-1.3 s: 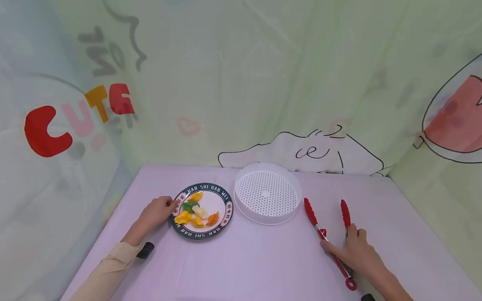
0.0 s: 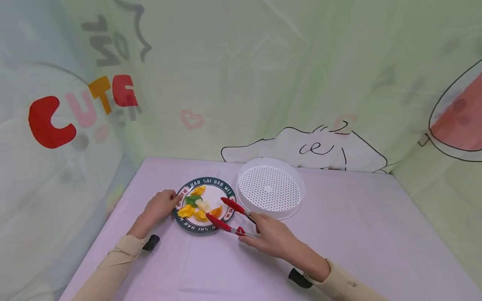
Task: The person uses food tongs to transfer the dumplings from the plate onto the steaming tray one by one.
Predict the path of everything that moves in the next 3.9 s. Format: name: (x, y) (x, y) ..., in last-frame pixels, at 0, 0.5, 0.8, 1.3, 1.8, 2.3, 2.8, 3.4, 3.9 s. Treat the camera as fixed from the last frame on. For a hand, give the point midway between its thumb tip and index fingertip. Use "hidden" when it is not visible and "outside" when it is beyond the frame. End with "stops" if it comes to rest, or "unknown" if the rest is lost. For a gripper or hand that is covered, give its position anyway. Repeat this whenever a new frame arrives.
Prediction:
red and steel food tongs: (246, 225) (246, 225) (248, 222) (286, 197) (279, 198) (235, 217) (233, 217) (282, 192) hidden
orange dumpling: (217, 212) (219, 211) (220, 206) (263, 180) (267, 188) stops
white dumpling: (203, 206) (203, 206) (203, 206) (203, 206) (203, 206) (203, 206) (203, 204) (258, 174) hidden
right hand: (255, 230) (254, 230) (256, 227) (293, 201) (286, 201) (245, 220) (243, 220) (290, 195) unknown

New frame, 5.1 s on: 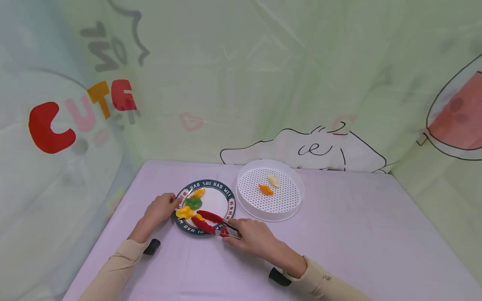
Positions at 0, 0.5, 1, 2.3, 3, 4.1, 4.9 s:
red and steel food tongs: (227, 228) (229, 227) (258, 205) (279, 198) (228, 212) (227, 213) (241, 208)
yellow dumpling: (198, 217) (198, 213) (226, 186) (259, 195) stops
green dumpling: (194, 202) (194, 202) (194, 202) (194, 202) (194, 202) (195, 203) (208, 193)
right hand: (236, 232) (237, 230) (266, 209) (288, 203) (239, 215) (236, 216) (251, 212)

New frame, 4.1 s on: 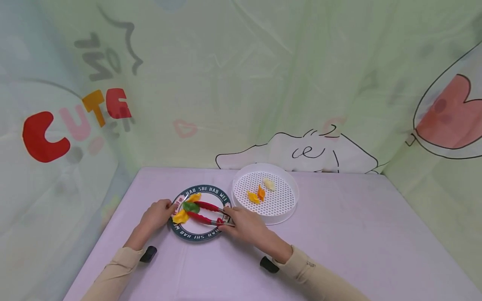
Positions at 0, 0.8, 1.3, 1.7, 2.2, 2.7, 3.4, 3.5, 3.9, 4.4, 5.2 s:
red and steel food tongs: (223, 217) (237, 212) (253, 206) (262, 202) (271, 195) (267, 188) (265, 187) (265, 187) (268, 183) (236, 198) (219, 209)
green dumpling: (191, 207) (204, 198) (219, 190) (230, 184) (244, 179) (243, 181) stops
right hand: (232, 219) (246, 215) (262, 209) (271, 205) (281, 198) (279, 194) (276, 194) (277, 194) (278, 189) (247, 199) (229, 213)

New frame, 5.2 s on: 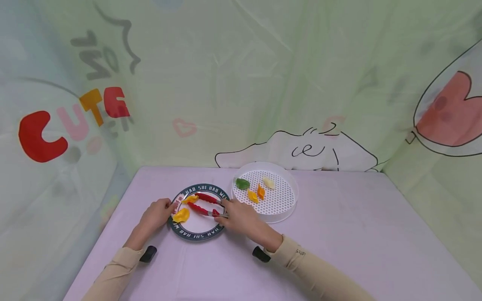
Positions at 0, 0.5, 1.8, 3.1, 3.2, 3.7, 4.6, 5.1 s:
red and steel food tongs: (219, 208) (218, 210) (227, 210) (268, 200) (273, 199) (288, 195) (295, 199) (296, 197)
yellow dumpling: (191, 199) (187, 200) (193, 198) (233, 181) (239, 179) (259, 178) (265, 187) (267, 189)
right hand: (229, 212) (228, 213) (236, 214) (277, 202) (281, 201) (300, 200) (307, 206) (308, 203)

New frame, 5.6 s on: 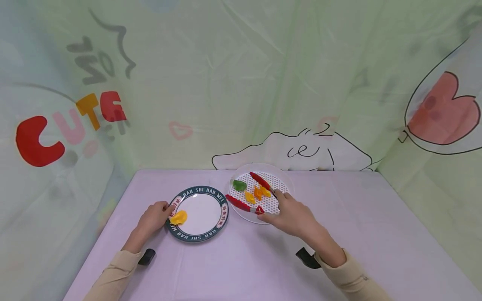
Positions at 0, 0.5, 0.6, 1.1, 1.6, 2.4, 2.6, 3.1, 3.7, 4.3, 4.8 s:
red and steel food tongs: (267, 202) (233, 218) (231, 220) (215, 222) (211, 221) (212, 221) (214, 221) (218, 223) (228, 218) (251, 205) (280, 195)
yellow dumpling: (178, 218) (178, 218) (178, 218) (178, 218) (180, 215) (182, 214) (183, 214) (188, 214) (196, 207) (218, 192) (253, 181)
right hand: (277, 204) (243, 221) (241, 223) (225, 224) (221, 225) (222, 225) (223, 225) (228, 225) (237, 221) (259, 209) (290, 199)

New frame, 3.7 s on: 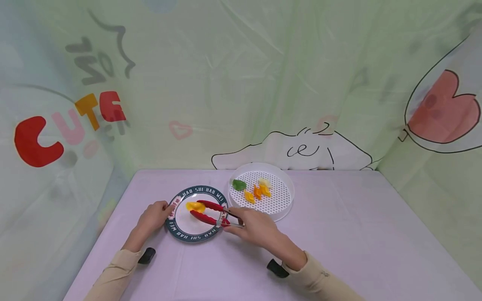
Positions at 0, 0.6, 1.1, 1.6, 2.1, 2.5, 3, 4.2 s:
red and steel food tongs: (227, 217) (250, 205) (280, 195) (300, 192) (297, 192) (295, 195) (287, 191) hidden
yellow dumpling: (195, 207) (218, 192) (253, 181) (276, 180) (278, 189) (276, 192) stops
right hand: (236, 221) (258, 209) (290, 198) (310, 198) (309, 201) (307, 202) (297, 196) unknown

